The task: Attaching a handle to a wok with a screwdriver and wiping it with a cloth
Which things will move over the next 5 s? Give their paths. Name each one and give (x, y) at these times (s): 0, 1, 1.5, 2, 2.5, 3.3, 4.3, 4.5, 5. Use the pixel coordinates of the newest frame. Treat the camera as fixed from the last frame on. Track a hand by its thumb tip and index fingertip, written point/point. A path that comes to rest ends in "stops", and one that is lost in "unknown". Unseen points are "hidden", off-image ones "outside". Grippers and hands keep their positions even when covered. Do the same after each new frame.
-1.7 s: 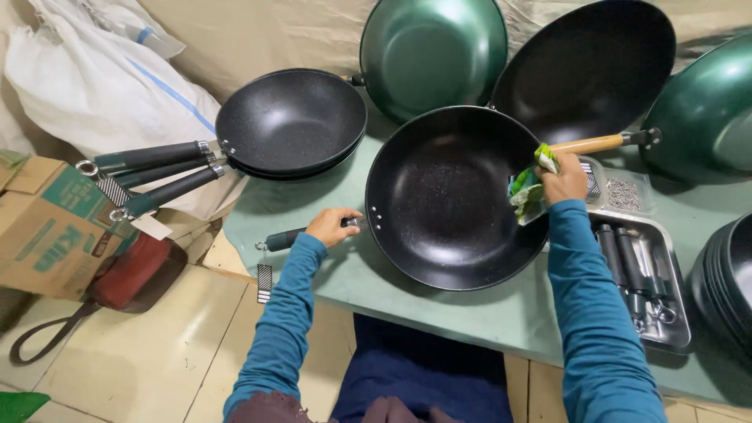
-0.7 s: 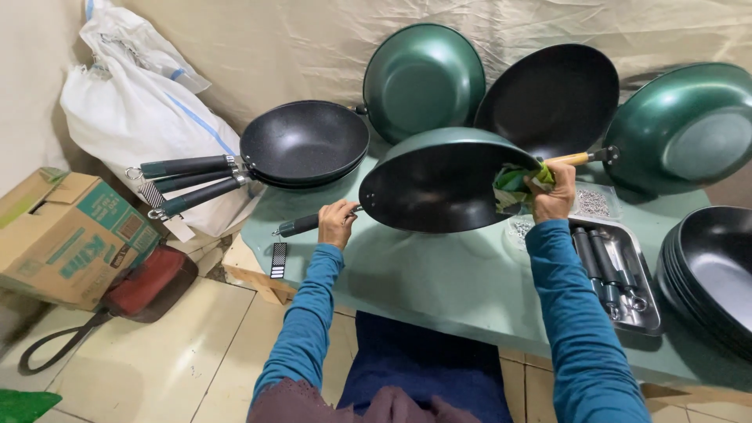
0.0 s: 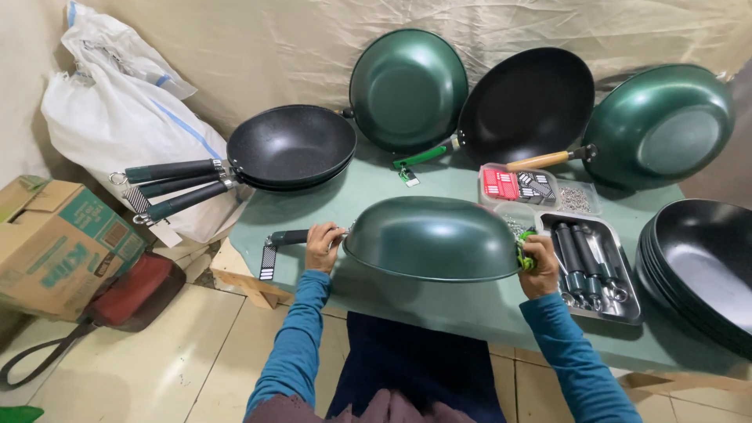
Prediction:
green wok with black interior and handle: (432, 239) (430, 266) (422, 244) (418, 242) (416, 246) (416, 244) (410, 248) (412, 247) (417, 250)
green patterned cloth: (524, 250) (518, 278) (527, 279) (440, 246) (402, 197) (472, 251) (424, 192) (444, 204) (406, 230)
left hand: (344, 236)/(344, 229) (353, 273)/(368, 268) (359, 264)/(363, 261) (358, 265)/(361, 260) (356, 265)/(362, 259) (353, 267)/(366, 261) (349, 271)/(362, 264) stops
right hand: (518, 255)/(520, 250) (514, 279)/(512, 273) (533, 281)/(555, 271) (417, 260)/(433, 240) (385, 179)/(407, 185) (466, 247)/(487, 240) (417, 177)/(429, 183) (438, 189)/(452, 197) (396, 242)/(396, 219)

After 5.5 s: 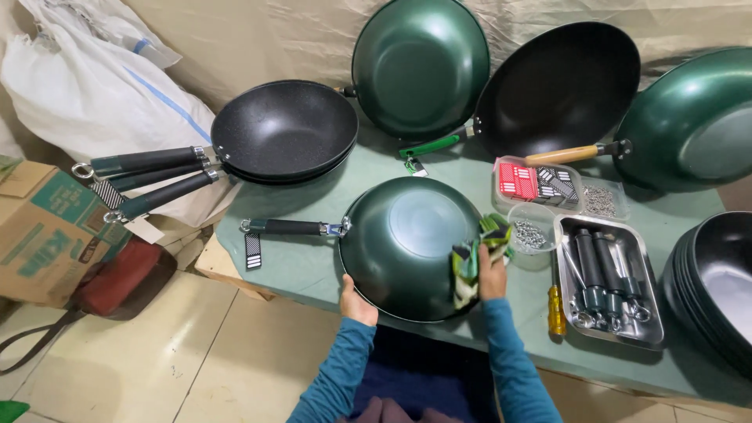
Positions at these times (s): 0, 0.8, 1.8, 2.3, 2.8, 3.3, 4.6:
green wok with black interior and handle: (414, 249) (434, 249) (433, 245) (433, 244) (424, 249) (423, 249) (419, 255)
green patterned cloth: (477, 256) (358, 222) (342, 238) (363, 213) (394, 255) (413, 279) (418, 173)
left hand: (346, 272)/(359, 265) (370, 279)/(380, 272) (342, 273)/(362, 270) (341, 277)/(364, 271) (343, 278)/(367, 272) (357, 272)/(374, 269) (354, 276)/(374, 272)
right hand: (481, 245)/(491, 246) (342, 253)/(342, 232) (340, 241)/(327, 227) (355, 215)/(355, 204) (390, 273)/(381, 249) (398, 307)/(379, 291) (427, 174)/(431, 171)

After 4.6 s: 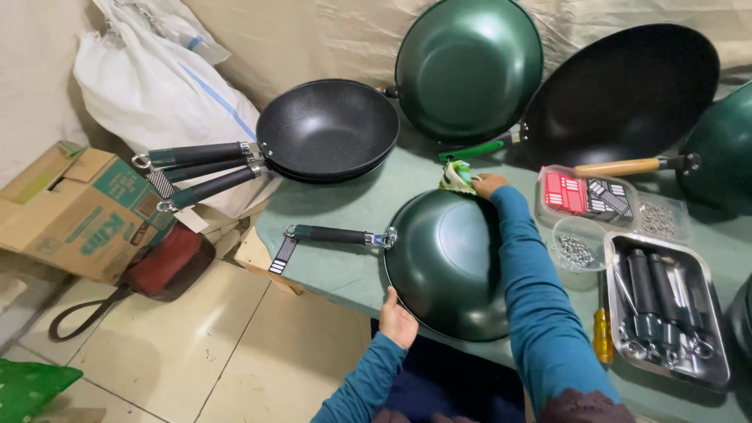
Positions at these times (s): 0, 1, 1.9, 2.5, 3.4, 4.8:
green wok with black interior and handle: (456, 264) (452, 261) (454, 259) (463, 258) (471, 239) (471, 211)
green patterned cloth: (458, 179) (473, 203) (502, 229) (491, 301) (548, 257) (503, 122)
left hand: (389, 280)/(409, 278) (385, 279)/(401, 274) (386, 279)/(400, 273) (391, 276)/(410, 275) (395, 276)/(391, 260) (408, 245)/(404, 242)
right hand: (468, 180)/(472, 178) (471, 202)/(468, 187) (496, 230)/(495, 214) (453, 330)/(445, 314) (543, 263)/(530, 247) (514, 139)/(531, 129)

